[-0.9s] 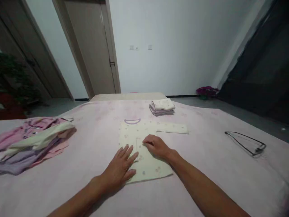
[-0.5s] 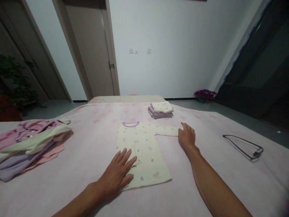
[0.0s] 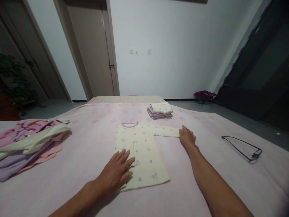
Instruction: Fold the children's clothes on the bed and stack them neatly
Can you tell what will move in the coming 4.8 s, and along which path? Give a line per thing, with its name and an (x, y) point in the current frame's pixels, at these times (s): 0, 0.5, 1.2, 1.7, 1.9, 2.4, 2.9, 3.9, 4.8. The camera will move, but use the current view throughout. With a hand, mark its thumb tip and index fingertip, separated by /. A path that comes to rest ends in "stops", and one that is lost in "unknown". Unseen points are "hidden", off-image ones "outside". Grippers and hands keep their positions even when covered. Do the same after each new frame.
cream patterned shirt with purple collar: (141, 151) (140, 151) (136, 154) (132, 155) (131, 155) (130, 154) (134, 155) (132, 146) (138, 148)
left hand: (129, 173)/(134, 160) (135, 143)/(136, 143) (124, 131)/(125, 131) (115, 129)/(116, 127) (112, 127)/(113, 126) (114, 125)/(115, 124) (130, 137)/(134, 134) (141, 161)/(145, 162) (138, 152)/(141, 154)
right hand: (182, 129)/(183, 126) (165, 125)/(164, 124) (154, 145)/(153, 139) (145, 147)/(144, 141) (144, 146)/(141, 137) (136, 165)/(135, 163) (143, 170)/(143, 175) (143, 125)/(141, 123) (144, 132)/(140, 128)

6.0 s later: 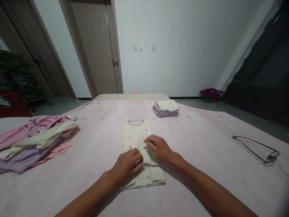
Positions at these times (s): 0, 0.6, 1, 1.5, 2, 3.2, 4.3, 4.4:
cream patterned shirt with purple collar: (139, 146) (137, 147) (139, 151) (139, 151) (139, 150) (138, 136) stops
left hand: (141, 164)/(141, 163) (141, 167)/(142, 167) (126, 163)/(132, 162) (121, 164)/(125, 163) (121, 163)/(128, 159) (126, 138)/(123, 144) (122, 151)/(128, 137) (122, 149)/(128, 136)
right hand: (148, 142)/(144, 144) (139, 147)/(137, 135) (154, 154)/(149, 151) (158, 159)/(153, 157) (156, 157)/(151, 155) (151, 134)/(149, 133) (153, 147)/(146, 138) (153, 145)/(147, 137)

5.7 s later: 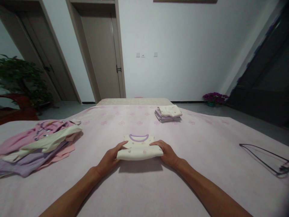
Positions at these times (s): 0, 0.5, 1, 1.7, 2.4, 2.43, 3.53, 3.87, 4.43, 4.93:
cream patterned shirt with purple collar: (140, 149) (140, 142) (139, 140) (139, 142) (145, 140) (146, 141) (168, 111) (172, 106) (176, 106) (171, 108)
left hand: (125, 155)/(128, 143) (126, 139)/(123, 131) (138, 143)/(139, 136) (129, 139)/(123, 140) (135, 135)/(131, 128) (135, 135)/(131, 128) (130, 133)/(127, 129) (129, 133)/(127, 129) (130, 134)/(128, 130) (130, 135)/(130, 132)
right hand: (155, 151)/(151, 147) (155, 140)/(155, 133) (141, 145)/(141, 136) (141, 136)/(139, 129) (146, 139)/(141, 138) (147, 139)/(142, 138) unknown

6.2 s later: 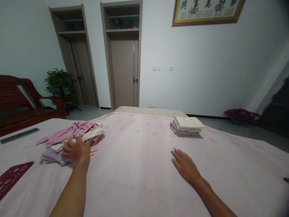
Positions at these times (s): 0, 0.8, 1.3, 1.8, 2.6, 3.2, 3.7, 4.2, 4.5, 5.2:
pink shirt with cream sleeves: (79, 133) (147, 150) (147, 150) (151, 150) (162, 162) (157, 173) (175, 151) (166, 169) (162, 171) (161, 170)
left hand: (87, 138)/(82, 136) (148, 146)/(151, 150) (129, 149)/(129, 143) (147, 151)/(150, 147) (164, 164)/(167, 159) (157, 148)/(163, 150) (136, 125)/(131, 125) unknown
right hand: (173, 160)/(172, 152) (180, 157)/(175, 151) (178, 161)/(174, 153) (177, 158)/(176, 154) (180, 158)/(178, 150) (171, 155)/(166, 153) (222, 131)/(215, 136) (183, 134)/(185, 138) (185, 150)/(185, 151) (187, 146)/(191, 150)

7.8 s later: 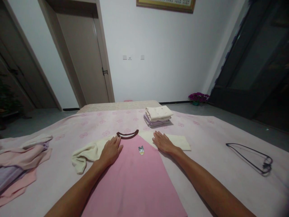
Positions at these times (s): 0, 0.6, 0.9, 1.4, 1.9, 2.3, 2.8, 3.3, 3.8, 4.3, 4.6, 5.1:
left hand: (121, 145)/(121, 138) (78, 154)/(77, 155) (78, 157)/(74, 158) (58, 151)/(56, 143) unknown
right hand: (153, 140)/(154, 134) (171, 138)/(173, 133) stops

